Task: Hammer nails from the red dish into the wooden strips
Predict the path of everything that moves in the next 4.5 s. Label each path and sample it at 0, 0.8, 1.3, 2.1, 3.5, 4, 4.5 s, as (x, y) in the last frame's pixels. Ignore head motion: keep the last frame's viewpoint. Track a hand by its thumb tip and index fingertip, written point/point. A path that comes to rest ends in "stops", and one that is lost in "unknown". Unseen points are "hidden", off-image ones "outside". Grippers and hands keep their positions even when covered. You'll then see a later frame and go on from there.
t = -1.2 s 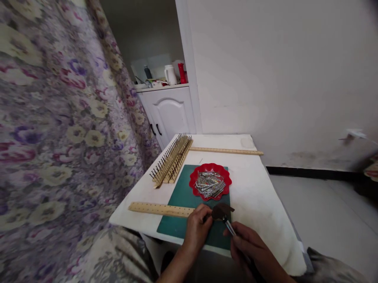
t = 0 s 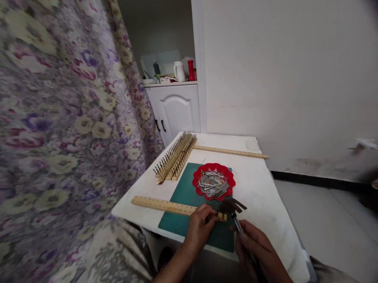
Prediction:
claw hammer: (238, 225) (228, 228) (234, 226) (257, 210) (253, 215) (253, 218) (256, 218)
steel nail: (217, 215) (217, 215) (216, 215) (228, 214) stops
steel nail: hidden hidden hidden (216, 193) (241, 221) (241, 223) (220, 209)
left hand: (216, 218)/(218, 218) (212, 218)/(216, 222) (213, 218)/(216, 217) (214, 196)/(216, 197) (232, 223)/(237, 227) (239, 225)/(236, 222) (217, 207)/(217, 210)
right hand: (238, 231)/(234, 231) (229, 236)/(223, 238) (235, 233)/(230, 235) (258, 214)/(251, 214) (246, 218)/(245, 214) (245, 220)/(244, 216) (250, 219)/(247, 216)

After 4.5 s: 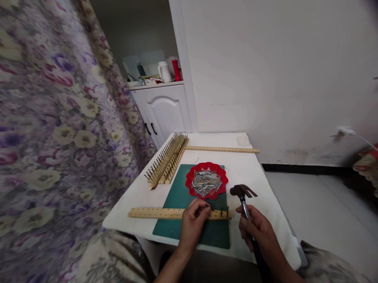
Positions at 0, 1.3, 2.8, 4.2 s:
claw hammer: (247, 214) (223, 224) (244, 239) (248, 248)
steel nail: (211, 209) (212, 209) (219, 213) (219, 213)
left hand: (209, 208)/(210, 210) (212, 211)/(215, 215) (200, 186)/(203, 188) (211, 213)/(215, 214)
right hand: (240, 215)/(239, 213) (221, 224)/(218, 226) (245, 244)/(239, 244) (248, 249)/(240, 246)

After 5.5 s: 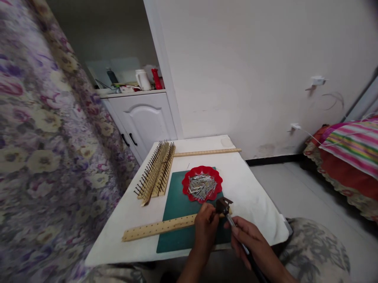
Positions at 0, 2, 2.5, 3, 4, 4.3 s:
claw hammer: (233, 225) hidden (253, 235) (253, 233) (228, 219) (224, 222)
left hand: (215, 214)/(219, 219) (202, 189)/(203, 189) (201, 215)/(205, 218) (207, 215)/(209, 218) (211, 212)/(211, 217) (209, 213)/(208, 219)

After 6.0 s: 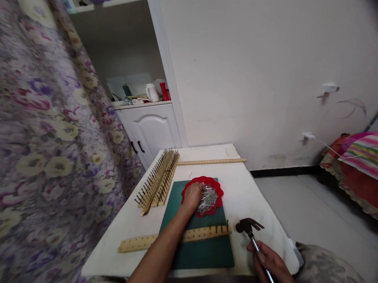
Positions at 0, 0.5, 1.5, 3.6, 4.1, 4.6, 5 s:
claw hammer: (256, 246) (257, 251) (259, 251) hidden hidden (232, 263) (235, 268)
steel nail: (203, 187) (199, 224) (212, 230) stops
steel nail: hidden hidden hidden hidden hidden (195, 197) (201, 226)
left hand: (201, 190)/(204, 192) (201, 225)/(202, 227) (210, 231)/(213, 235) (204, 186)/(206, 187) (207, 187)/(208, 189) (196, 199)/(198, 199) (202, 226)/(202, 227)

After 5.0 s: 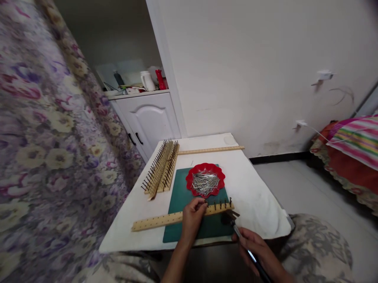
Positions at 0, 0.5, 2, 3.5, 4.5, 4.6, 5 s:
claw hammer: (238, 233) (237, 233) (224, 235) (228, 234) (229, 234) (230, 234) (222, 217)
steel nail: (206, 203) (209, 202) (206, 205) (214, 207) hidden hidden hidden
steel nail: hidden hidden hidden (194, 182) (209, 208) stops
left hand: (207, 203)/(206, 204) (208, 204)/(209, 204) (204, 206)/(208, 205) (195, 184)/(196, 185) (208, 208)/(210, 210) stops
right hand: (239, 234)/(234, 239) (238, 235)/(234, 239) (226, 244)/(224, 249) (229, 240)/(227, 246) (231, 238)/(226, 245) (231, 237)/(226, 243) (220, 218)/(216, 221)

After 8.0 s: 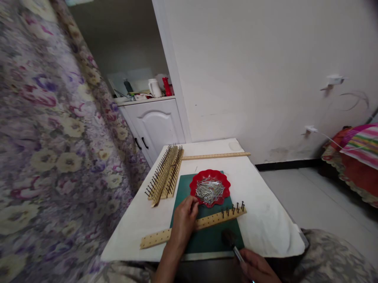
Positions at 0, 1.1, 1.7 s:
claw hammer: (238, 254) (238, 254) (237, 238)
steel nail: (198, 201) (217, 208) (218, 211)
left hand: (197, 203)/(199, 205) (215, 212)/(219, 209) (215, 214)/(218, 216)
right hand: (240, 262)/(237, 268) (239, 262)/(236, 266) (238, 242)/(234, 248)

